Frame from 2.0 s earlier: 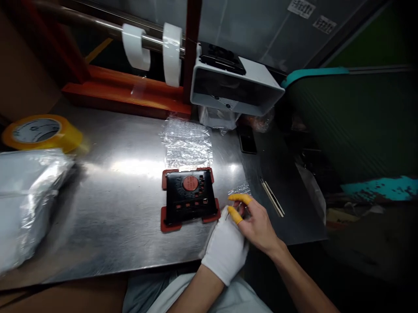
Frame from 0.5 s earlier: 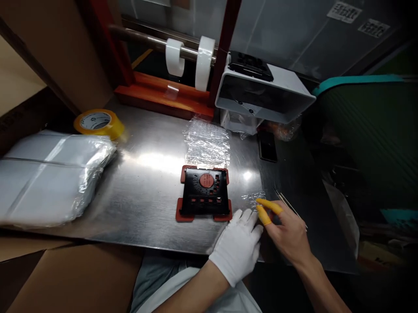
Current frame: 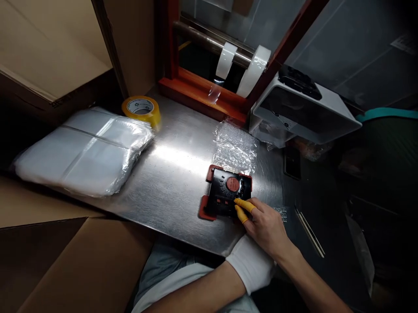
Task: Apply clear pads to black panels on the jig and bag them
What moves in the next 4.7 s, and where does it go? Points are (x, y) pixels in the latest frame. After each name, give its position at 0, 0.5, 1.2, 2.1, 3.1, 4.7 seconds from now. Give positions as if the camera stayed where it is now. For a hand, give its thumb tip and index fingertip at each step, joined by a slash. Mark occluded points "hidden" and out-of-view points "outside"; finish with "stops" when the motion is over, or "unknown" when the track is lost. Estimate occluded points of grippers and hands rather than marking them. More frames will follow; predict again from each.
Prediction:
small clear pad: hidden hidden (288, 228) (259, 213) (229, 201) (229, 201)
left hand: (302, 215)/(294, 199) (292, 254)/(293, 235) (278, 250)/(284, 242) (289, 237)/(290, 222) unknown
right hand: (242, 209)/(239, 203) (271, 224)/(269, 213) (300, 239)/(294, 234) (269, 222)/(265, 213) (270, 224)/(268, 217) (251, 218)/(247, 209)

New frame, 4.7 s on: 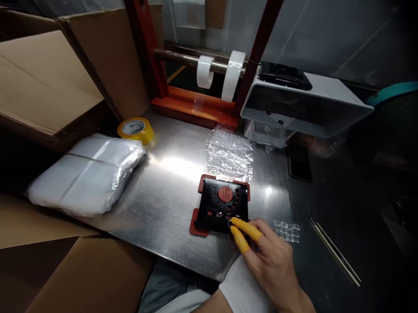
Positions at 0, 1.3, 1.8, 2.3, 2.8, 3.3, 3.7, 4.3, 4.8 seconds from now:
slim metal utility knife: (337, 250) (329, 241) (278, 189) (236, 146) (201, 110) (210, 114) (302, 190) (320, 224) (320, 224)
strip of clear film: hidden hidden hidden (201, 93) (201, 113) (201, 115) (201, 158) (255, 259) (223, 217)
small clear pad: (230, 223) (210, 212) (210, 212) (210, 212) (210, 212) (210, 212) (210, 212) (210, 212) hidden
right hand: (240, 234)/(235, 222) (337, 250)/(335, 240) unknown

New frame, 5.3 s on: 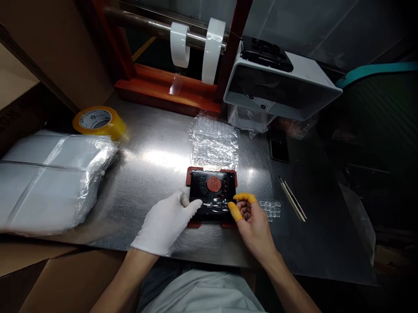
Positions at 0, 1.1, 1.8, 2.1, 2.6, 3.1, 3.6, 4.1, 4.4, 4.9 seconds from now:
left hand: (196, 202)/(184, 212) (205, 199)/(192, 202) (215, 205)/(200, 200) (215, 204)/(198, 195) (217, 204)/(196, 192) (213, 205)/(198, 196) (211, 203)/(197, 196) (205, 203)/(190, 203) (203, 202)/(191, 203) (239, 232)/(231, 200)
right hand: (232, 206)/(235, 200) (232, 210)/(234, 205) (222, 207)/(235, 203) (219, 206)/(231, 200) (220, 205)/(234, 200) (219, 204)/(233, 201) (221, 209)/(235, 201) (228, 208)/(240, 203) (228, 207)/(240, 203) (258, 221)/(261, 208)

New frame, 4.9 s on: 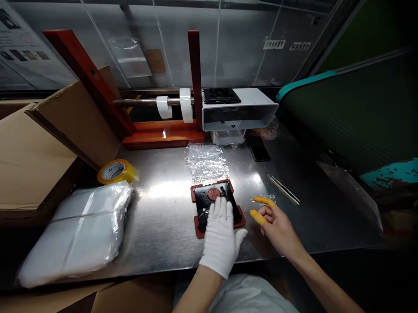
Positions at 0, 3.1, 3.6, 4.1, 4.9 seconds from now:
black plastic panel: (216, 203) hidden hidden (239, 280) (239, 280)
clear plastic bag: hidden (228, 136) (265, 189) (221, 228) (218, 252)
right hand: (253, 211)/(255, 201) (235, 134)/(236, 135) (252, 214)/(253, 213) (229, 210)/(238, 218) (244, 246)/(224, 231)

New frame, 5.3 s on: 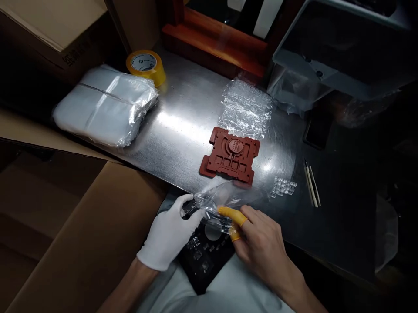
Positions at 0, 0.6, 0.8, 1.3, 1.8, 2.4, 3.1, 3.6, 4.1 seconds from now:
black plastic panel: (206, 246) (202, 247) (194, 247) (186, 245) (194, 232) (200, 223) (193, 209) (193, 206) (212, 190)
clear plastic bag: (217, 202) (205, 198) (207, 198) (211, 211) (208, 195) (209, 193) (205, 185) (206, 192) (213, 183)
left hand: (200, 209)/(193, 198) (185, 211)/(189, 205) (179, 214)/(182, 205) (180, 212)/(178, 199) (185, 203)/(183, 193) (185, 192)/(190, 183) (173, 181)/(177, 174) (172, 179)/(176, 170) (175, 186)/(181, 178)
right hand: (239, 227)/(227, 218) (237, 212)/(232, 205) (238, 220)/(235, 212) (219, 268)/(215, 264) (209, 217)/(210, 215) (219, 205)/(209, 198) (227, 213)/(228, 206) (220, 248)/(216, 240) (223, 202)/(208, 211)

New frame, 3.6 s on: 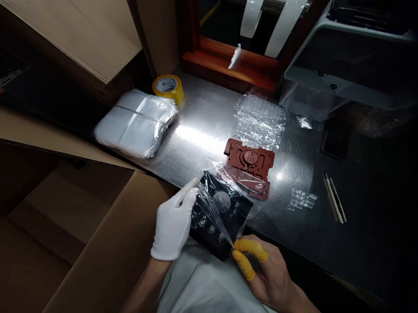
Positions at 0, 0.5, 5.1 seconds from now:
black plastic panel: (219, 216) (232, 200) hidden
clear plastic bag: (225, 202) (232, 193) hidden
left hand: (194, 189)/(197, 180) (198, 196)/(202, 188) unknown
right hand: (241, 260)/(237, 251) (242, 212)/(227, 221) unknown

